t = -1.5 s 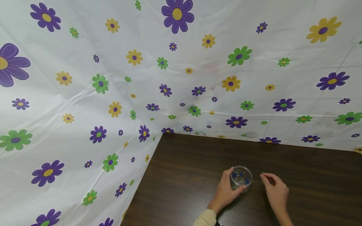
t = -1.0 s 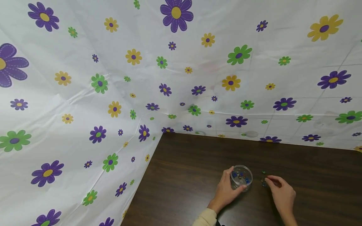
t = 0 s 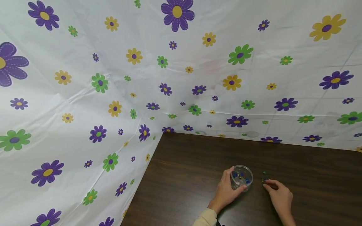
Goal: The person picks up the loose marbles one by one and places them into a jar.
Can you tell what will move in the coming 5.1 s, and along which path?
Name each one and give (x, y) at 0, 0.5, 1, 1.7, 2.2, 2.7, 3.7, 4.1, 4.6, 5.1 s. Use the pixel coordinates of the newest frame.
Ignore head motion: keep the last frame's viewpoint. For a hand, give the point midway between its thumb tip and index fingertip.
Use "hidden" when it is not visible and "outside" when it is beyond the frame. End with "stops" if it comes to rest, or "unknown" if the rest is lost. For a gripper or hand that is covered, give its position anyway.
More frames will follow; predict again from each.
dark glass marble: (264, 183) (264, 183) (264, 182) (264, 181) (264, 177) (261, 170) (246, 169) stops
right hand: (269, 185) (269, 185) (268, 184) (269, 183) (269, 179) (265, 171) (250, 170) stops

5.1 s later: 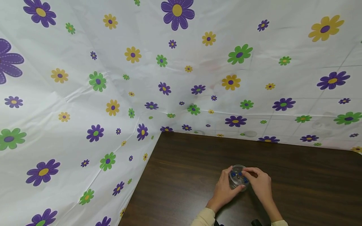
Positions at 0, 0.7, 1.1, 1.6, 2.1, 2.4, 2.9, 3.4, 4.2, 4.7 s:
right hand: (246, 171) (246, 172) (246, 172) (246, 171) (248, 170) (251, 170) (256, 171) (263, 174) (275, 178) (276, 179)

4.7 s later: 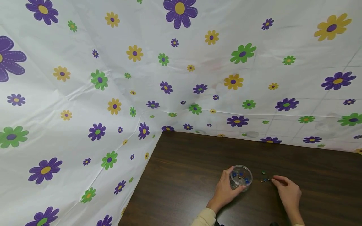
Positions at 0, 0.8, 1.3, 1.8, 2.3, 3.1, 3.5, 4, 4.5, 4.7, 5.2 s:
blue glass marble: (269, 180) (269, 180) (268, 178) (267, 177) (267, 177) (264, 171) (258, 169) (248, 168) (242, 169) stops
right hand: (278, 179) (275, 177) (274, 177) (273, 178) (273, 178) (269, 172) (263, 170) (251, 169) (246, 170) stops

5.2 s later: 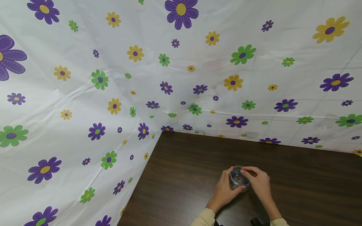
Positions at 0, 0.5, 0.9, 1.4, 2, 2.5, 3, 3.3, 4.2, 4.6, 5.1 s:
right hand: (245, 170) (245, 170) (245, 170) (247, 169) (257, 169) (268, 171) (275, 172) (276, 172) (274, 174) (269, 172) (265, 171)

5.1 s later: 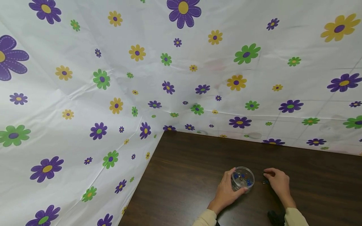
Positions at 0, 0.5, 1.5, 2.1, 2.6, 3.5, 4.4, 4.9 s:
green glass marble: (264, 172) (260, 168) (243, 169) (242, 169) hidden hidden hidden hidden
blue-green glass marble: (267, 183) (267, 183) (267, 183) (267, 183) (267, 183) (267, 183) (266, 180) (266, 172)
right hand: (269, 173) (264, 169) (247, 170) (247, 170) (255, 168) (274, 181) (271, 182) (270, 173)

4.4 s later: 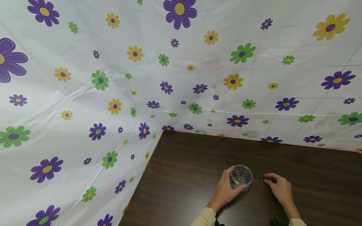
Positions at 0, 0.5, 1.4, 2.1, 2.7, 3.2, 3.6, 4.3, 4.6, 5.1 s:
blue-green glass marble: (264, 178) (263, 169) (241, 170) (241, 171) hidden hidden hidden hidden hidden hidden
right hand: (269, 179) (268, 171) (245, 171) (245, 171) (255, 168) (267, 172) (267, 175) (267, 178) stops

